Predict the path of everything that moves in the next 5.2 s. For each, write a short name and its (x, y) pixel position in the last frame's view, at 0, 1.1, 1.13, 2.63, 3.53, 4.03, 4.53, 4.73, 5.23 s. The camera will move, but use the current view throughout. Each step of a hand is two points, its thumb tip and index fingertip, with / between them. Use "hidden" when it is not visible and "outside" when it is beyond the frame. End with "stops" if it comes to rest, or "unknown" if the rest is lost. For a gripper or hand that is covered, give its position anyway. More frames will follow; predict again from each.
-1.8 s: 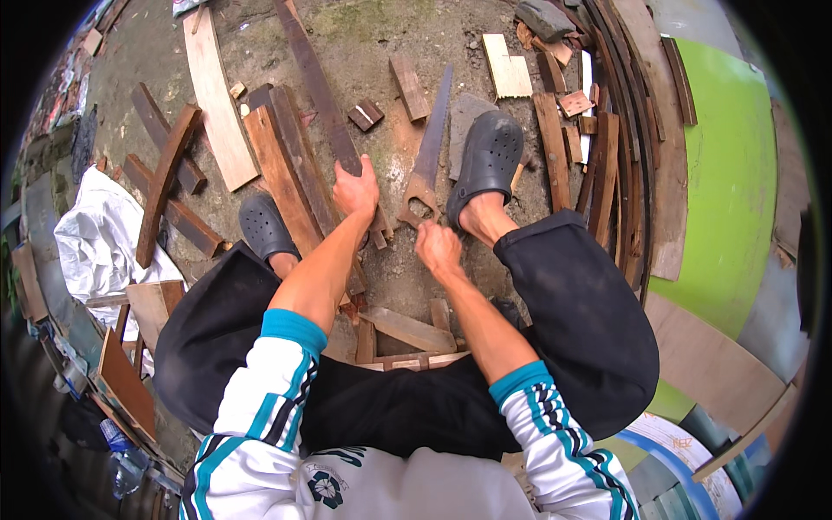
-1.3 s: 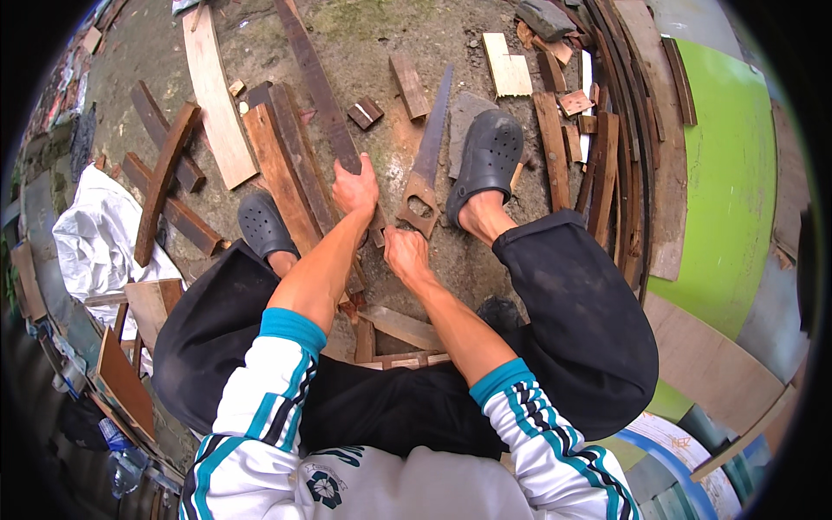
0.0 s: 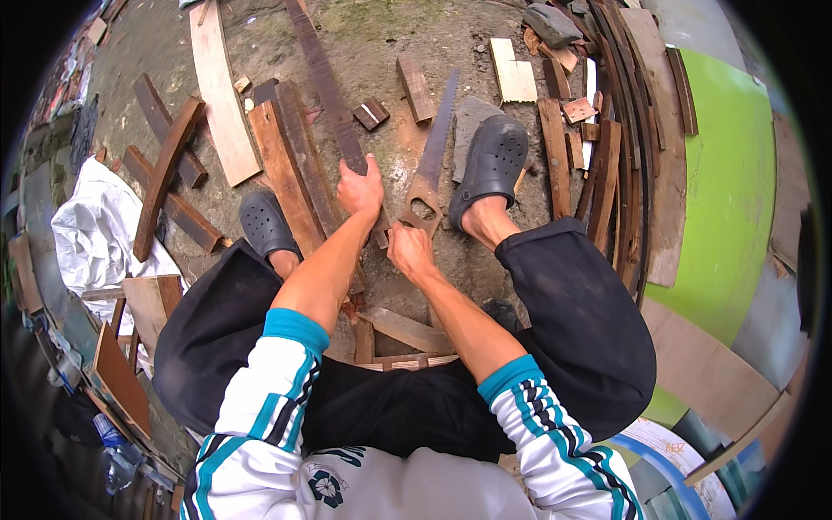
long dark brown wooden plank: (337, 113) (338, 109) (337, 108) (302, 137) (335, 154) (353, 169) (408, 138) (436, 147) (426, 156)
long light brown wooden plank: hidden hidden hidden (308, 152) (308, 152) (308, 152) (311, 132) (322, 133) (313, 138)
left hand: (371, 156)/(341, 160) (374, 163)/(345, 163) (373, 163)/(346, 163) (323, 175)/(312, 173) (368, 188)/(354, 189) (337, 194)/(360, 203) (395, 192)/(358, 185) (384, 196)/(355, 185) (352, 190)/(360, 179)
right hand: (393, 233)/(397, 236) (436, 211)/(440, 216) (434, 216)/(437, 221) (406, 205)/(408, 216) (378, 198)/(374, 205) (375, 255)/(393, 250) (443, 281)/(461, 256) (445, 265)/(458, 251) (425, 260)/(441, 249)

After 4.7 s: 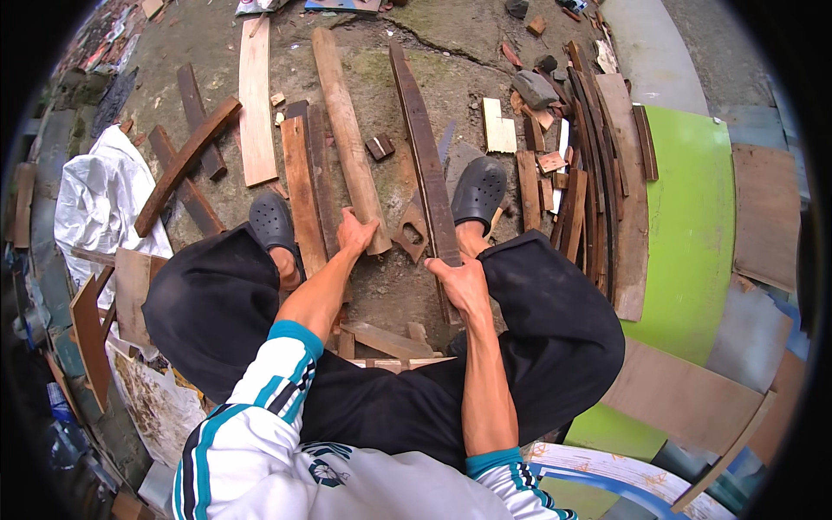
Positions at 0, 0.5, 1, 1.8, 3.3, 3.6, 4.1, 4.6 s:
long dark brown wooden plank: (429, 166) (420, 175) (416, 173) (400, 176) (397, 147) (390, 137) (358, 118) (357, 145)
long light brown wooden plank: (348, 138) (338, 143) (332, 150) (283, 154) (349, 136) (346, 132) (334, 111) hidden
left hand: (375, 220)/(350, 209) (348, 212)/(354, 205) (356, 192)/(371, 196) (290, 192)/(331, 162) (377, 210)/(360, 203) (376, 206)/(358, 199) (393, 193)/(365, 192) (380, 183)/(359, 193)
right hand: (430, 261)/(440, 257) (413, 257)/(425, 258) (415, 245)/(413, 253) (393, 262)/(404, 254) (401, 250)/(420, 247) (402, 244)/(421, 236) (366, 224)/(386, 207) (369, 265)/(397, 253)

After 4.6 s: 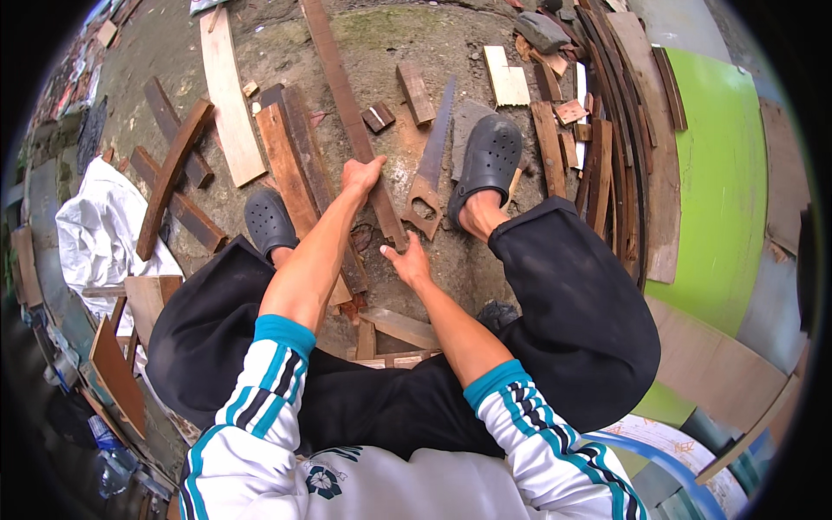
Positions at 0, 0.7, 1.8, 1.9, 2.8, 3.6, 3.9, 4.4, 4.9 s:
left hand: (384, 157)/(364, 170) (384, 158)/(370, 167) (384, 156)/(348, 144) (383, 155)/(348, 143) (372, 154)/(352, 146) (377, 174)/(337, 149) stops
right hand: (383, 249)/(412, 230) (394, 244)/(406, 229) (398, 240)/(408, 230) (397, 241)/(407, 230) (394, 228)/(389, 232) (385, 243)/(400, 230) (382, 244)/(397, 230) (381, 246)/(395, 234) (390, 233)/(382, 234)

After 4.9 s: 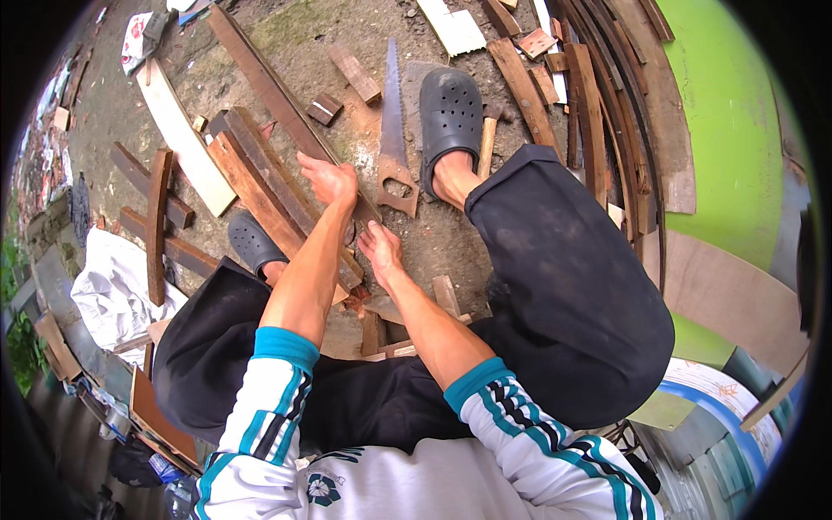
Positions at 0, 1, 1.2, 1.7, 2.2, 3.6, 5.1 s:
left hand: (343, 166)/(297, 155) (344, 166)/(298, 156) (345, 165)/(299, 155) (341, 156)/(318, 163) (315, 116)/(285, 126) (344, 154)/(290, 147) (361, 193)/(343, 143)
right hand: (371, 221)/(367, 222) (370, 223)/(368, 224) (363, 226)/(379, 220) (372, 230)/(383, 217) (373, 231)/(384, 214) (371, 233)/(381, 215) (387, 242)/(390, 239)

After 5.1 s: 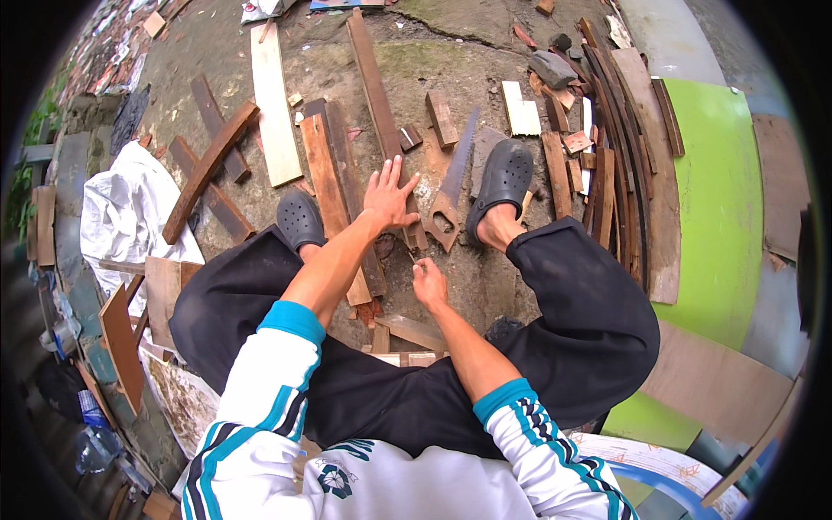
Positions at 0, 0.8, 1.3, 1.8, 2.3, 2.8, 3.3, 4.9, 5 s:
left hand: (415, 216)/(415, 170) (412, 227)/(412, 184) (408, 232)/(412, 190) unknown
right hand: (418, 268)/(419, 266) (414, 253)/(412, 258) (415, 249)/(410, 259) (423, 276)/(423, 283) (419, 261)/(423, 263) (417, 251)/(423, 253) (416, 253)/(422, 257) (414, 259)/(417, 269) (417, 270)/(421, 279)

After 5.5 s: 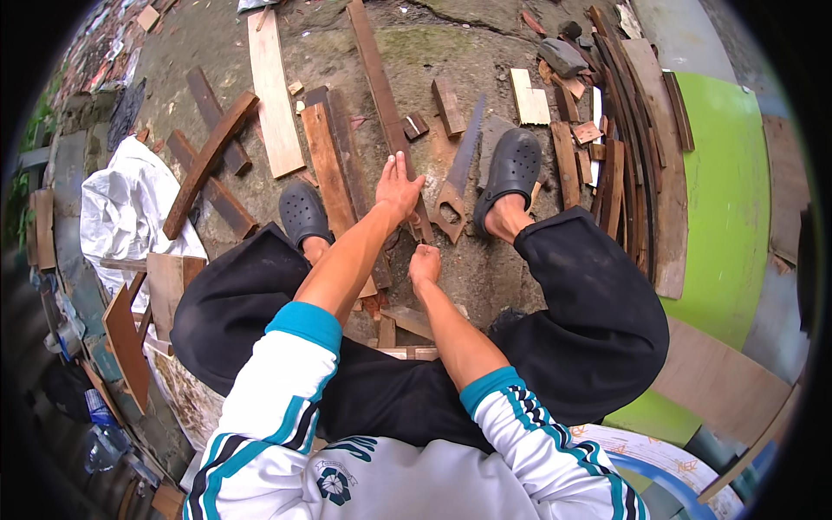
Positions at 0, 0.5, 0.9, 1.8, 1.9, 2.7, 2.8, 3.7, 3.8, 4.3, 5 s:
right hand: (421, 245)/(419, 253) (416, 237)/(411, 244) (402, 245)/(400, 250) (411, 238)/(407, 239) (408, 239)/(403, 240) (420, 242)/(420, 251) (420, 240)/(419, 250) (424, 267)/(422, 276) (428, 276)/(428, 283) (417, 239)/(410, 245) (397, 242)/(394, 245)

